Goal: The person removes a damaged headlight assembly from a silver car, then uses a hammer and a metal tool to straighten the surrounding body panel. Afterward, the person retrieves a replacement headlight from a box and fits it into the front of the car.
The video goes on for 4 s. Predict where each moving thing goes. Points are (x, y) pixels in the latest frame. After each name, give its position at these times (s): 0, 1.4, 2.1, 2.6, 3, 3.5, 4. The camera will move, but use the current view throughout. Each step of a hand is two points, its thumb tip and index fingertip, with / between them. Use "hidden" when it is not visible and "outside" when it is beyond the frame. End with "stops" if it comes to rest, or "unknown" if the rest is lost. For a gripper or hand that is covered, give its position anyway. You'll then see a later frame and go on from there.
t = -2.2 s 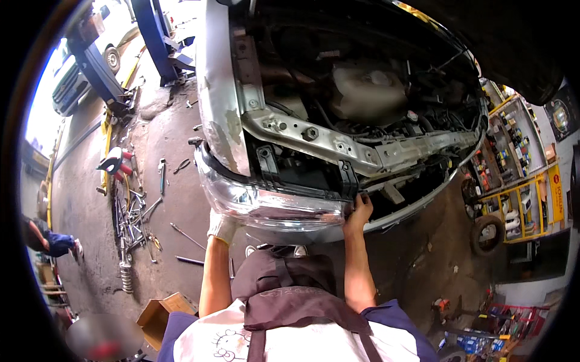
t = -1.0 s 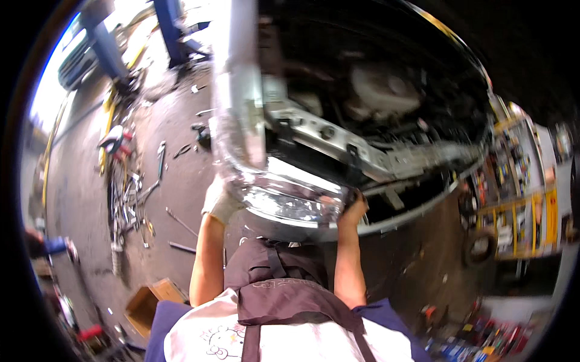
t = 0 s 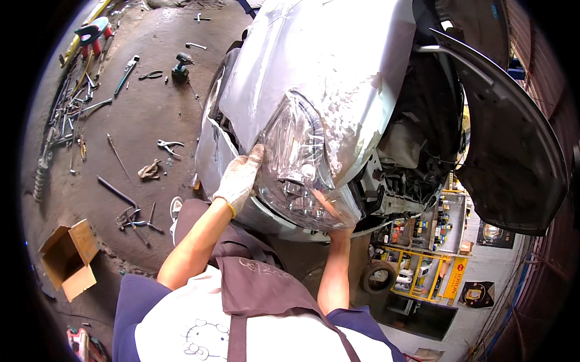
left hand: (262, 147)/(260, 168) (272, 165)/(264, 179) (277, 166)/(266, 173) (282, 144)/(279, 148) (282, 153)/(279, 154) (269, 164)/(265, 166) (273, 184)/(245, 173)
right hand: (327, 209)/(327, 198) (325, 211)/(326, 201) (339, 207)/(336, 195) (356, 197)/(349, 188) (353, 197)/(346, 189) (354, 207)/(341, 195) (316, 218)/(321, 203)

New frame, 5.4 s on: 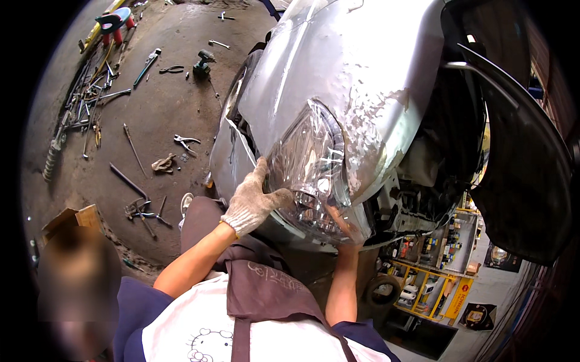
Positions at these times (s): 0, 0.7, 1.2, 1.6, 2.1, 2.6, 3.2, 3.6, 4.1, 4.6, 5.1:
clear headlight assembly: (314, 176) (311, 175) (324, 188) (328, 192) (291, 180) (339, 188) (316, 174) (316, 189) (319, 176) (316, 184) (338, 192)
left hand: (287, 194)/(259, 159) (293, 183)/(262, 153) (292, 172)/(263, 148) (290, 174)/(264, 151) (263, 178)/(253, 172) (300, 195)/(296, 175) (294, 186)/(262, 154) (291, 194)/(257, 163) (293, 190)/(257, 155) (294, 174)/(268, 150) (297, 162)/(292, 150)
right hand: (337, 217)/(342, 205) (359, 221)/(355, 215) (381, 189)/(388, 175) (373, 179)/(377, 166) (329, 177)/(345, 159) (370, 196)/(385, 177) (348, 183)/(367, 172) (404, 215)/(400, 212) (361, 234)/(355, 231) (353, 226)/(341, 218) (378, 232)/(376, 226)

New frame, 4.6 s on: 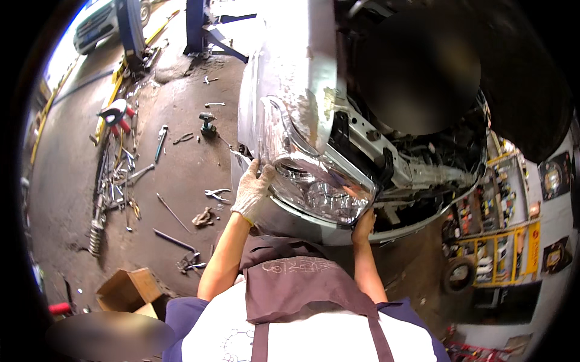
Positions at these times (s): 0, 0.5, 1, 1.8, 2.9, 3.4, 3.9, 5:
clear headlight assembly: (313, 176) (320, 168) (299, 161) (290, 144) (293, 146) (289, 143) (297, 150) (294, 135)
left hand: (272, 165)/(259, 162) (262, 151)/(268, 151) (270, 162)/(265, 157) (278, 169)/(259, 155) (278, 161)/(260, 152) (275, 159)/(257, 149) (272, 157)/(260, 152) (284, 155)/(261, 138)
right hand: (374, 205)/(362, 203) (392, 197)/(390, 193) (299, 131)/(318, 120) (301, 134)/(323, 123) (302, 123)/(320, 113) (298, 123)/(315, 111) (297, 111)/(316, 96) (307, 109)/(333, 103)

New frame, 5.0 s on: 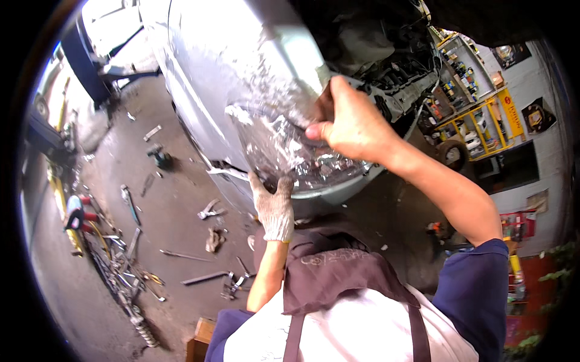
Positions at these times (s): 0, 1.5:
clear headlight assembly: (295, 156) (336, 162)
left hand: (289, 178)/(250, 170) (293, 184)/(269, 168)
right hand: (307, 129)/(329, 105) (388, 148)/(373, 154)

